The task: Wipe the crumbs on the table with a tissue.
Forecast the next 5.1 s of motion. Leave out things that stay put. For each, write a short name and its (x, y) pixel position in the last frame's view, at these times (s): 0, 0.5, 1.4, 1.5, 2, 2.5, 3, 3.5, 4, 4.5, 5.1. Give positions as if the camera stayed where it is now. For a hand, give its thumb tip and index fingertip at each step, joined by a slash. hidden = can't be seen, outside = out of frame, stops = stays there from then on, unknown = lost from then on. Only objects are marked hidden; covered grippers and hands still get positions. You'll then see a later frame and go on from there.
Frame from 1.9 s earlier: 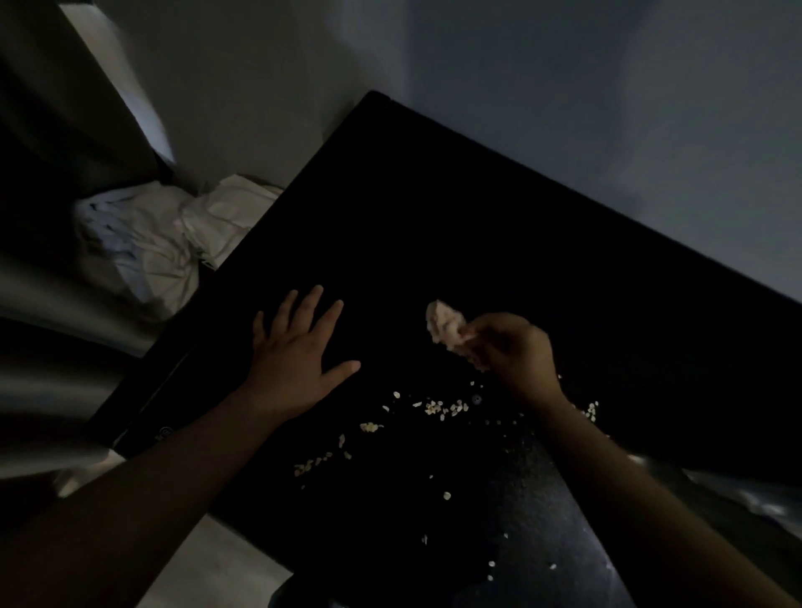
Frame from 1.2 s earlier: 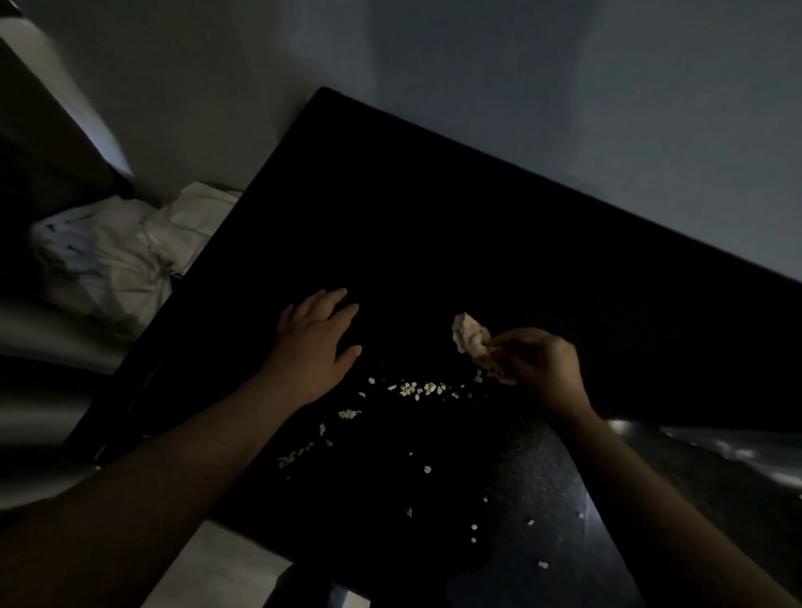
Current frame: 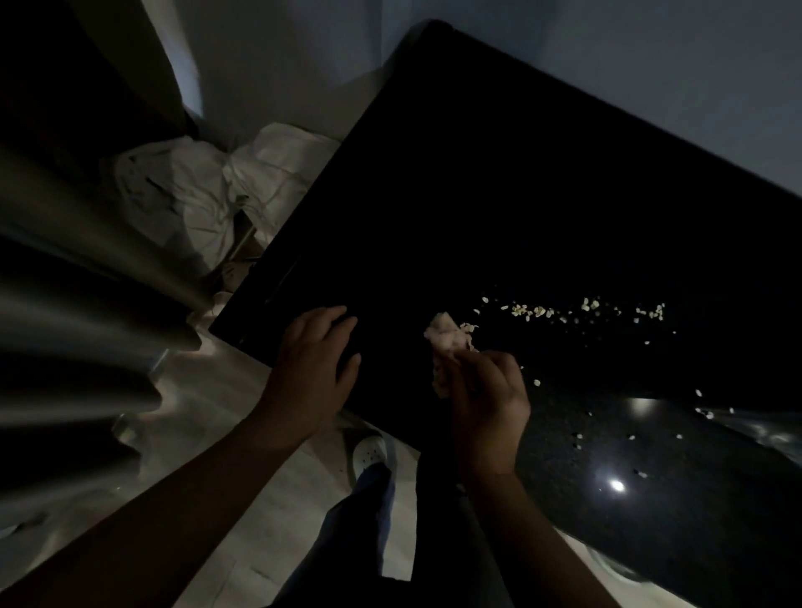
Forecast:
crumpled pinkish tissue: (447, 349) (499, 337) (486, 347) (478, 357) (527, 375) (577, 401) (557, 386) (535, 331) (578, 337) (602, 317) (620, 301)
pale yellow crumbs: (536, 312) (548, 311) (574, 312) (569, 314) (578, 316) (597, 325) (583, 320) (601, 318) (620, 323) (655, 312) (657, 312)
left hand: (356, 353)/(351, 325) (391, 339)/(387, 307) (421, 334)/(413, 304) (421, 335)/(413, 306) (469, 349)/(463, 315) (481, 358)/(469, 311) (486, 346)/(486, 308) (476, 315)/(483, 282) (474, 315)/(483, 278) (477, 297)/(484, 264) (485, 293)/(488, 265)
right hand: (449, 367)/(457, 354) (502, 355)/(509, 343) (489, 358)/(493, 348) (478, 373)/(483, 365) (536, 392)/(534, 381) (581, 417)/(582, 406) (560, 405)/(558, 393) (539, 339)/(541, 332) (578, 350)/(587, 344) (601, 327)/(606, 325) (617, 310)/(617, 314)

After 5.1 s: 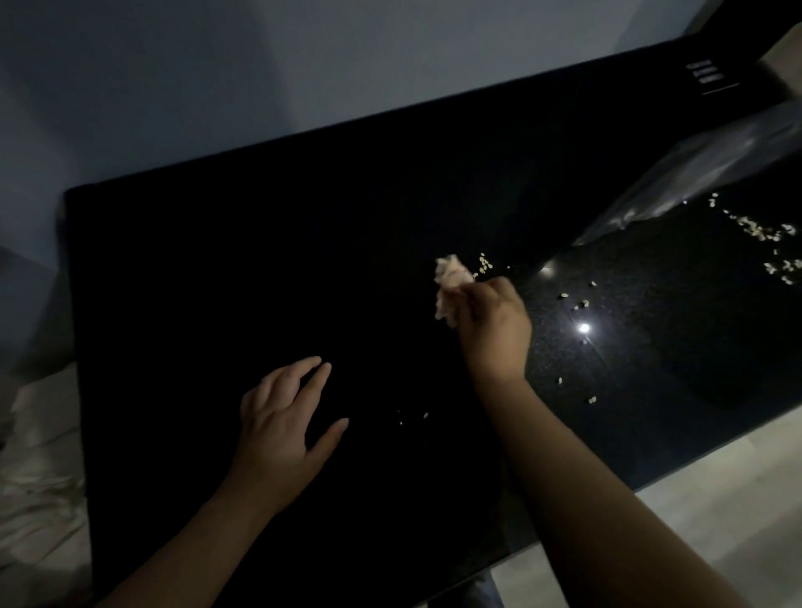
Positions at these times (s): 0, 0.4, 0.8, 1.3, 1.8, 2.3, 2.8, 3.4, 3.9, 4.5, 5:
crumpled pinkish tissue: (452, 287) (403, 379) (462, 369) (449, 279) (503, 247) (482, 374) (532, 332) (531, 419) (543, 376) (615, 320) (505, 302)
pale yellow crumbs: (484, 266) (501, 322) (501, 320) (492, 259) (513, 342) (530, 316) (539, 288) (542, 315) (554, 310) (530, 289) (647, 297)
left hand: (344, 409)/(328, 365) (333, 405)/(327, 365) (338, 400)/(331, 361) (372, 347)/(361, 316) (381, 342)/(365, 310) (386, 349)/(363, 311) (423, 389)/(408, 347) (436, 409)/(423, 362) (438, 394)/(430, 356) (450, 371)/(434, 337) (445, 366)/(437, 333)
right hand: (457, 296)/(460, 298) (409, 389)/(408, 372) (469, 386)/(471, 377) (457, 282)/(458, 278) (503, 256)/(502, 253) (489, 388)/(488, 366) (545, 340)/(546, 325) (549, 436)/(546, 420) (563, 388)/(560, 376) (626, 340)/(628, 330) (513, 309)/(513, 297)

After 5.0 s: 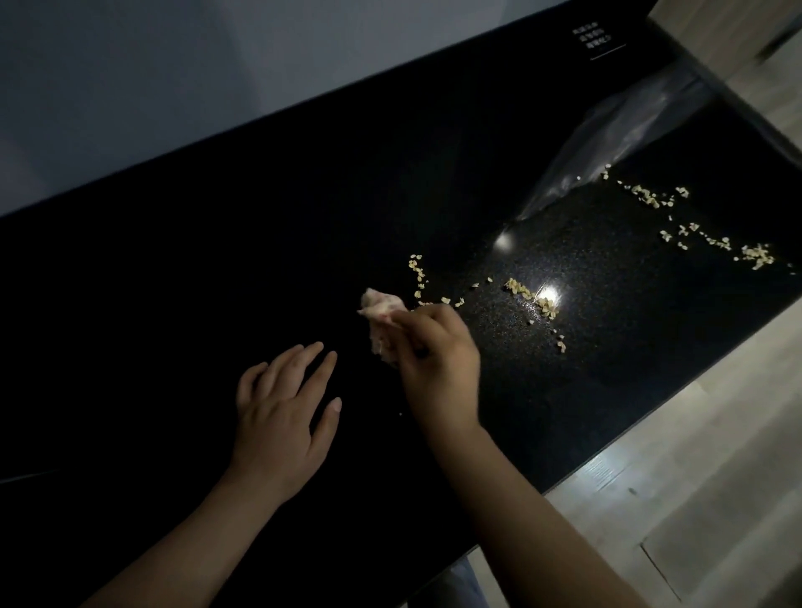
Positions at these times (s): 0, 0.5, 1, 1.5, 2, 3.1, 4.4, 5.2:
crumpled pinkish tissue: (383, 321) (495, 285) (387, 239) (486, 261) (513, 339) (591, 248) (548, 257) (588, 296)
pale yellow crumbs: (524, 296) (522, 281) (525, 292) (531, 248) (541, 290) (684, 211) (651, 252) (678, 241)
left hand: (334, 397)/(330, 359) (339, 394)/(330, 358) (338, 388)/(333, 355) (360, 368)/(346, 337) (435, 338)/(423, 308) (455, 325)/(440, 295) (463, 327)/(445, 298) (506, 302)/(486, 274)
right hand: (392, 327)/(392, 314) (504, 298)/(507, 291) (390, 247)/(398, 251) (502, 269)/(503, 265) (532, 349)/(528, 344) (599, 253)/(602, 255) (556, 267)/(561, 265) (597, 312)/(604, 310)

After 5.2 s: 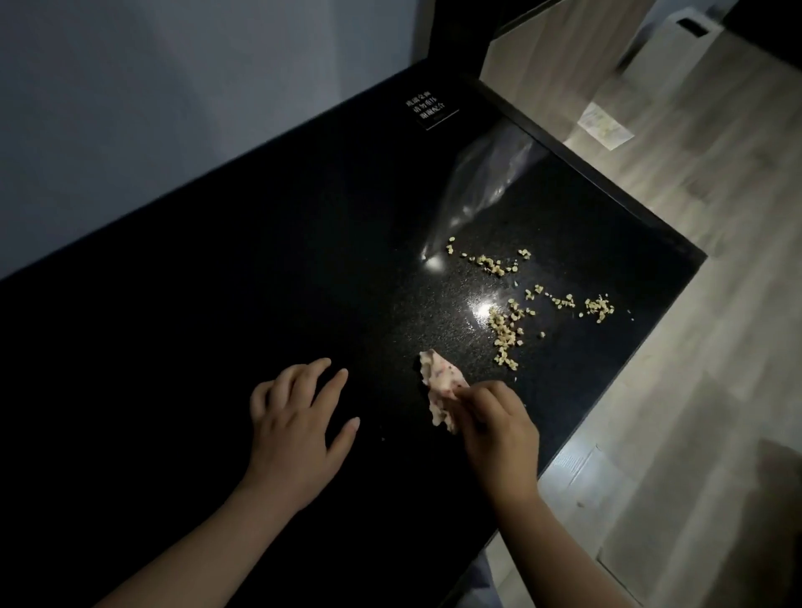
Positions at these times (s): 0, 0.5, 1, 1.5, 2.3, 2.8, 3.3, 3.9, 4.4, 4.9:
crumpled pinkish tissue: (442, 387) (490, 299) (393, 239) (457, 259) (473, 208) (455, 248) (503, 305) (530, 338) (459, 319) (553, 309)
pale yellow crumbs: (514, 320) (515, 260) (503, 332) (513, 322) (520, 322) (515, 327) (572, 292) (544, 308) (544, 304) (579, 302)
left hand: (353, 419)/(339, 380) (405, 340)/(380, 315) (398, 322)/(371, 308) (411, 324)/(382, 304) (430, 298)/(407, 284) (428, 294)/(408, 278) (426, 309)/(405, 285) (421, 349)/(403, 319) stops
right hand: (453, 404)/(459, 400) (505, 298)/(505, 291) (415, 236)/(406, 232) (475, 248)/(466, 243) (497, 201)/(487, 194) (476, 249)/(470, 244) (518, 312)/(514, 303) (549, 351)/(543, 342) (467, 331)/(467, 323) (561, 321)/(563, 314)

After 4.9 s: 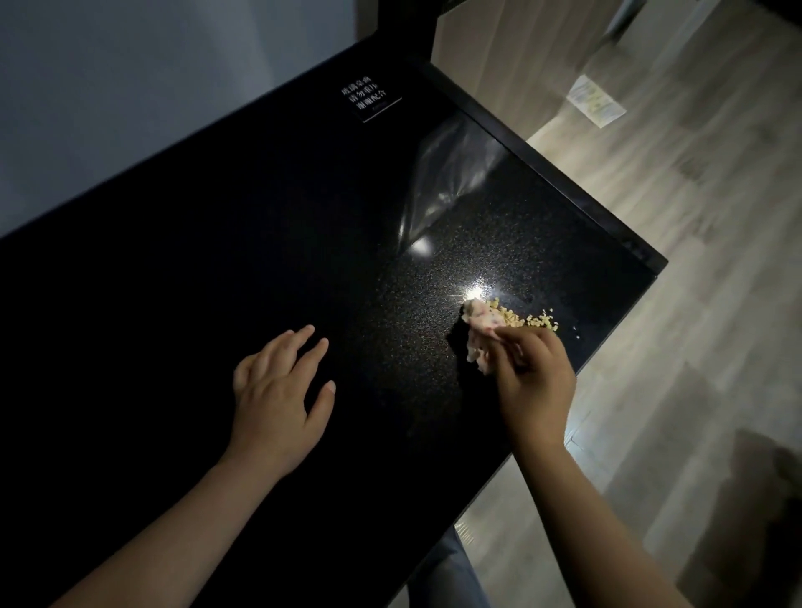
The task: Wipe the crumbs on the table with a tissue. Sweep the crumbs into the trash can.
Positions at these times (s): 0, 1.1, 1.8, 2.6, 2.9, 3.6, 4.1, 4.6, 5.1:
crumpled pinkish tissue: (485, 331) (750, 420) (731, 459) (540, 431) (523, 424) (579, 463) (718, 521) (799, 544) (745, 436)
green plastic trash basket: hidden (488, 399) (488, 399) (457, 386) (449, 384) (509, 461) (603, 553) (645, 571) (623, 500)
left hand: (331, 381)/(325, 342) (593, 436)/(591, 410) (604, 472)/(595, 455) (466, 429)/(442, 428) (453, 427)/(416, 419) (487, 464)/(466, 456) (578, 563)/(538, 547) outside (597, 557)/(574, 551)
right hand: (492, 344)/(495, 337) (767, 418)/(782, 424) (742, 454)/(743, 453) (545, 425)/(544, 424) (531, 419)/(529, 417) (585, 454)/(584, 457) (723, 510)/(727, 517) outside (754, 419)/(756, 425)

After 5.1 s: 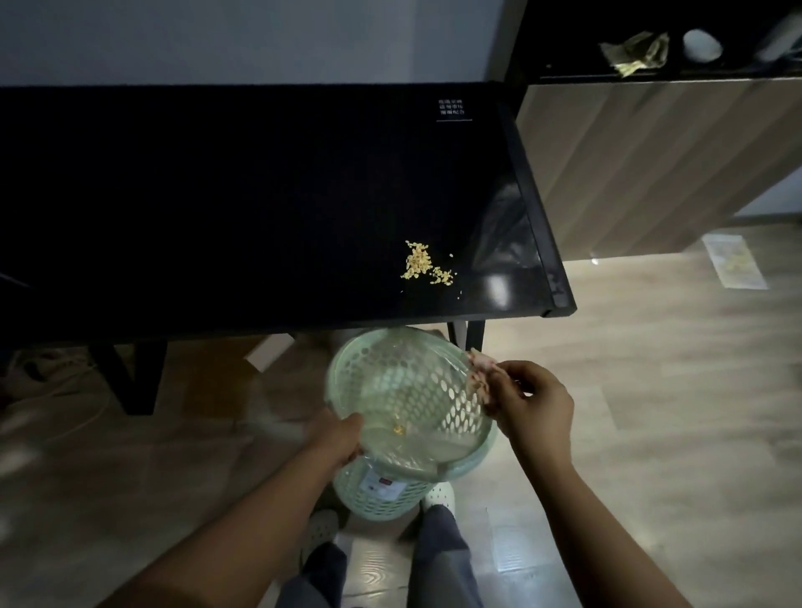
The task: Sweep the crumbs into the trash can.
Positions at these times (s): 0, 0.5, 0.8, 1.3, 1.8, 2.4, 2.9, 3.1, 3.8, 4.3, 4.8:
crumpled pinkish tissue: (482, 376) (471, 262) (451, 237) (434, 317) (462, 228) (414, 316) (460, 214) (426, 218) (411, 305) (430, 292) (406, 252)
green plastic trash basket: (407, 414) (431, 375) (425, 363) (410, 367) (425, 362) (401, 365) (414, 360) (412, 362) (394, 374) (407, 375) (403, 373)
pale yellow crumbs: (422, 263) (422, 263) (422, 263) (414, 264) (412, 271) (398, 287) (397, 301) (397, 301) (381, 374) (400, 369) (385, 376)
left hand: (358, 416)/(351, 410) (379, 388)/(379, 392) (377, 377)/(369, 386) (367, 378)/(360, 381) (370, 377)/(361, 377) (359, 379)/(353, 377) (361, 382)/(353, 379) (359, 382)/(352, 381) (348, 391)/(339, 390) (363, 386)/(353, 384) (353, 396)/(344, 393)
right hand: (496, 370)/(494, 374) (484, 254)/(481, 252) (463, 244)/(458, 237) (443, 318)/(440, 317) (470, 228)/(470, 228) (430, 319)/(421, 313) (469, 214)/(468, 213) (435, 226)/(431, 221) (429, 306)/(421, 296) (442, 307)/(437, 298) (421, 259)/(412, 250)

